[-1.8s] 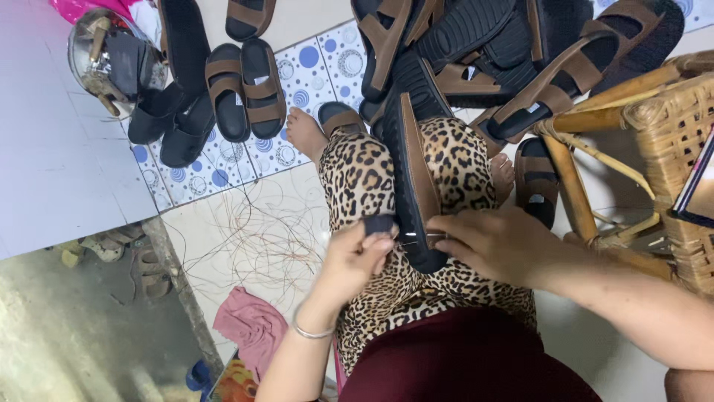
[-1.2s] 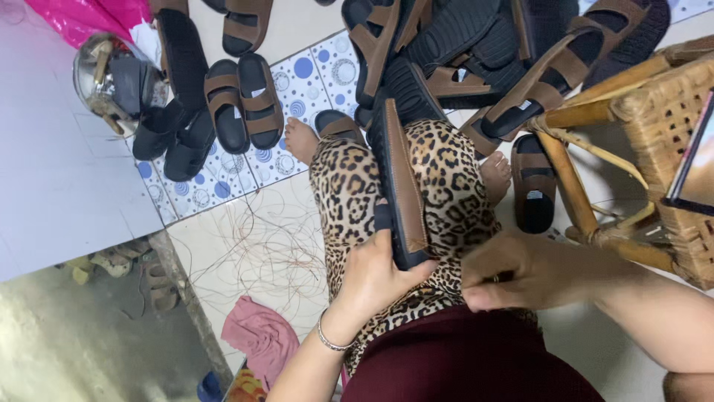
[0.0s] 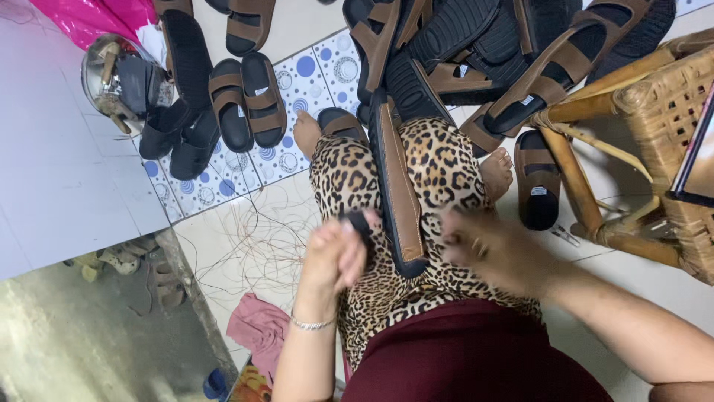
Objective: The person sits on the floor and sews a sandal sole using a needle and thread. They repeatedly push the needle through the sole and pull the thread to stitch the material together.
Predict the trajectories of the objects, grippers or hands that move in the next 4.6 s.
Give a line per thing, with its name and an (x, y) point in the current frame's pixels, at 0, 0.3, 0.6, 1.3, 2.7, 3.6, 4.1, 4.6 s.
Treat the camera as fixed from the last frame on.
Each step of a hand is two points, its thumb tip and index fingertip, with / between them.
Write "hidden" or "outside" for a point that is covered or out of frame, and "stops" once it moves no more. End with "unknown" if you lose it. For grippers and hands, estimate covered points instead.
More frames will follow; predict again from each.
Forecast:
sewing awl needle: (466, 245) (451, 261) (466, 198) (411, 238) hidden hidden (407, 231) (463, 230)
thin brown sewing thread: (406, 246) (400, 243) (404, 237) (403, 240) (388, 237) (389, 236) (390, 235) (414, 235)
left hand: (347, 219)/(346, 242) (266, 171)/(283, 163) (279, 187)/(291, 194) (402, 266)/(381, 202) (342, 227)/(337, 228) (412, 259)/(388, 202) (391, 243)/(386, 243) (316, 220)/(288, 195)
right hand: (444, 250)/(438, 239) (423, 264)/(425, 277) (453, 179)/(453, 183) (445, 241)/(412, 230) (530, 188)/(503, 160) (433, 234)/(400, 222) (423, 240)/(407, 218) (437, 244)/(437, 254)

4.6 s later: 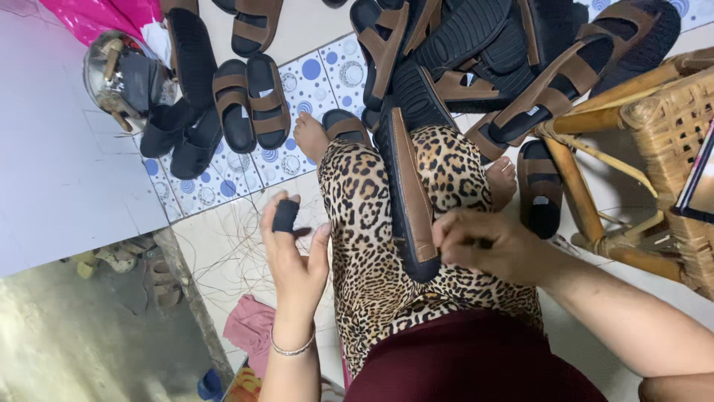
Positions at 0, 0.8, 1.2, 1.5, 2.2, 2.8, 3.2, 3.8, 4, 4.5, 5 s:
brown sandal with black sole: (411, 192) (411, 192) (411, 192) (411, 192) (403, 189) (406, 186) (399, 188) (405, 193) (405, 193) (408, 194) (413, 208)
sewing awl needle: (474, 242) (461, 246) (454, 249) (475, 193) (417, 236) (424, 231) (406, 229) (418, 231) (416, 232) (479, 222) (485, 252)
thin brown sewing thread: (424, 246) (421, 251) (413, 247) (408, 245) (413, 235) hidden hidden hidden (395, 244) (427, 235) (434, 243)
left hand: (324, 228)/(297, 202) (333, 239)/(358, 235) (266, 167)/(276, 156) (280, 183)/(290, 189) (410, 266)/(388, 199) (423, 257)/(396, 200) (398, 251)/(379, 219) (393, 267)/(389, 265) (382, 239)/(386, 232) (430, 266)/(386, 211) (448, 287)/(392, 218)
right hand: (447, 256)/(447, 265) (494, 182)/(485, 164) (428, 249)/(423, 270) (458, 197)/(452, 193) (452, 237)/(424, 231) (468, 242)/(429, 227) (408, 237)/(413, 222) (432, 242)/(417, 218) (434, 236)/(418, 216) (463, 234)/(451, 232) (460, 225)/(463, 221)

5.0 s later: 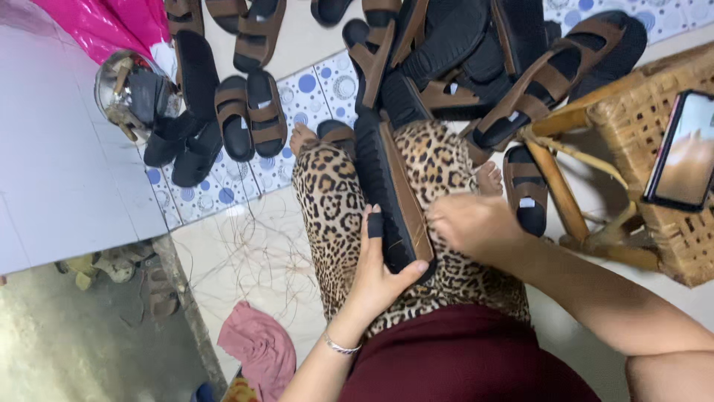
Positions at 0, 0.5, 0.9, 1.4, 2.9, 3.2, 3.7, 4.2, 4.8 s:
brown sandal with black sole: (396, 198) (399, 236) (399, 236) (399, 236) (399, 236) (399, 236) (398, 220) stops
sewing awl needle: (462, 236) (470, 263) (456, 290) (513, 216) (417, 267) (409, 266) (459, 243) (453, 263) (446, 287)
thin brown sewing thread: (417, 232) (420, 281) (412, 286) (406, 287) hidden (392, 273) (390, 268) (387, 263) (418, 269)
left hand: (427, 268)/(375, 206) (356, 295)/(376, 301) (276, 206)/(282, 196) (281, 245)/(252, 243) (399, 292)/(385, 263) (391, 278)/(391, 269) (444, 294)/(415, 300) (349, 264)/(358, 269) (345, 213)/(354, 211)
right hand: (440, 214)/(444, 211) (459, 264)/(448, 243) (432, 290)/(430, 301) (490, 222)/(485, 194) (420, 272)/(411, 250) (425, 276)/(410, 257) (435, 256)/(437, 262) (425, 254)/(421, 247) (448, 284)/(454, 292)

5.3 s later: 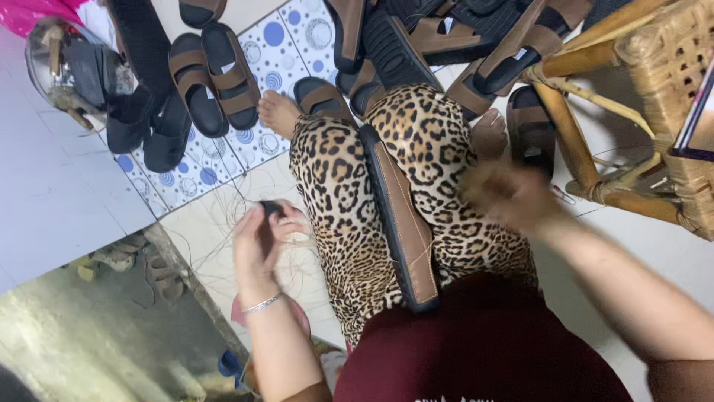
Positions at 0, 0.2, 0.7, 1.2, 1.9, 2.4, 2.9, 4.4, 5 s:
sewing awl needle: (439, 272) (434, 268) (419, 257) (416, 256) hidden hidden hidden (410, 252) (399, 245)
thin brown sewing thread: (415, 259) (417, 265) (417, 263) (418, 260) (419, 256) (429, 255) (424, 250) (409, 255) (403, 251)
left hand: (259, 207)/(266, 217) (237, 224)/(234, 218) (412, 293)/(386, 215) (415, 283)/(390, 213) (387, 264)/(375, 245) (433, 291)/(384, 221) (382, 277)/(370, 296) (406, 283)/(376, 206) (413, 277)/(385, 213)
right hand: (478, 210)/(470, 193) (523, 182)/(505, 155) (452, 265)/(423, 253) (440, 260)/(418, 247) (542, 218)/(485, 223) (471, 257)/(447, 246) (679, 112)/(674, 99) (440, 258)/(416, 249) (420, 245)/(391, 227)

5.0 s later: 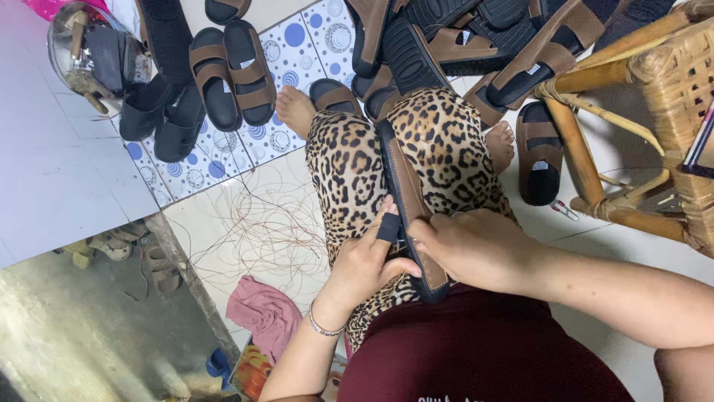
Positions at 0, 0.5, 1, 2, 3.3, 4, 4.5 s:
sewing awl needle: (411, 241) (422, 243) (479, 224) hidden (423, 234) (425, 233) (515, 221)
thin brown sewing thread: (415, 248) (411, 245) (418, 245) (436, 244) hidden (398, 243) (399, 235)
left hand: (424, 273)/(400, 208) (403, 255)/(395, 257) (448, 254)/(430, 272) (393, 271)/(405, 269) (415, 269)/(394, 193) (385, 258)/(388, 255) (396, 248)/(380, 233)
right hand: (432, 242)/(403, 223) (451, 255)/(421, 227) (454, 236)/(464, 242) (534, 166)/(501, 155) (461, 244)/(431, 228) (433, 242)/(420, 215) (507, 236)/(478, 200)

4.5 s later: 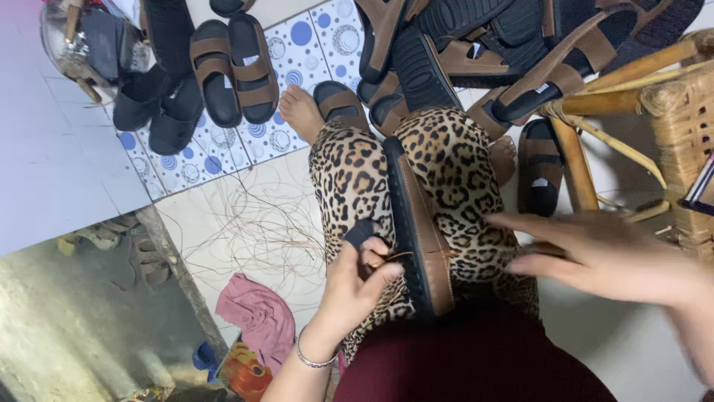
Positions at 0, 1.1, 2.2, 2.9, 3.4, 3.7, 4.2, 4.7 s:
brown sandal with black sole: (419, 229) (419, 229) (418, 228) (416, 220) (420, 226) (423, 226) (424, 235) (433, 249)
sewing awl needle: (524, 250) hidden (429, 245) (409, 242) (426, 247) (495, 229) (548, 258) (509, 272)
thin brown sewing thread: (404, 255) (441, 250) hidden hidden (411, 253) (438, 242) (440, 259) (453, 269)
left hand: (400, 267)/(385, 251) (385, 284)/(410, 267) (413, 282)/(388, 212) (426, 271)/(403, 206) (408, 258)/(396, 261) (426, 286)/(386, 217) (443, 295)/(401, 224) (458, 308)/(406, 234)
right hand: (515, 265)/(486, 224) (550, 200)/(542, 192) (477, 259)/(440, 240) (434, 245)/(411, 228) (450, 253)/(426, 230) (486, 243)/(471, 235) (514, 294)/(493, 263) (470, 276)/(466, 281)

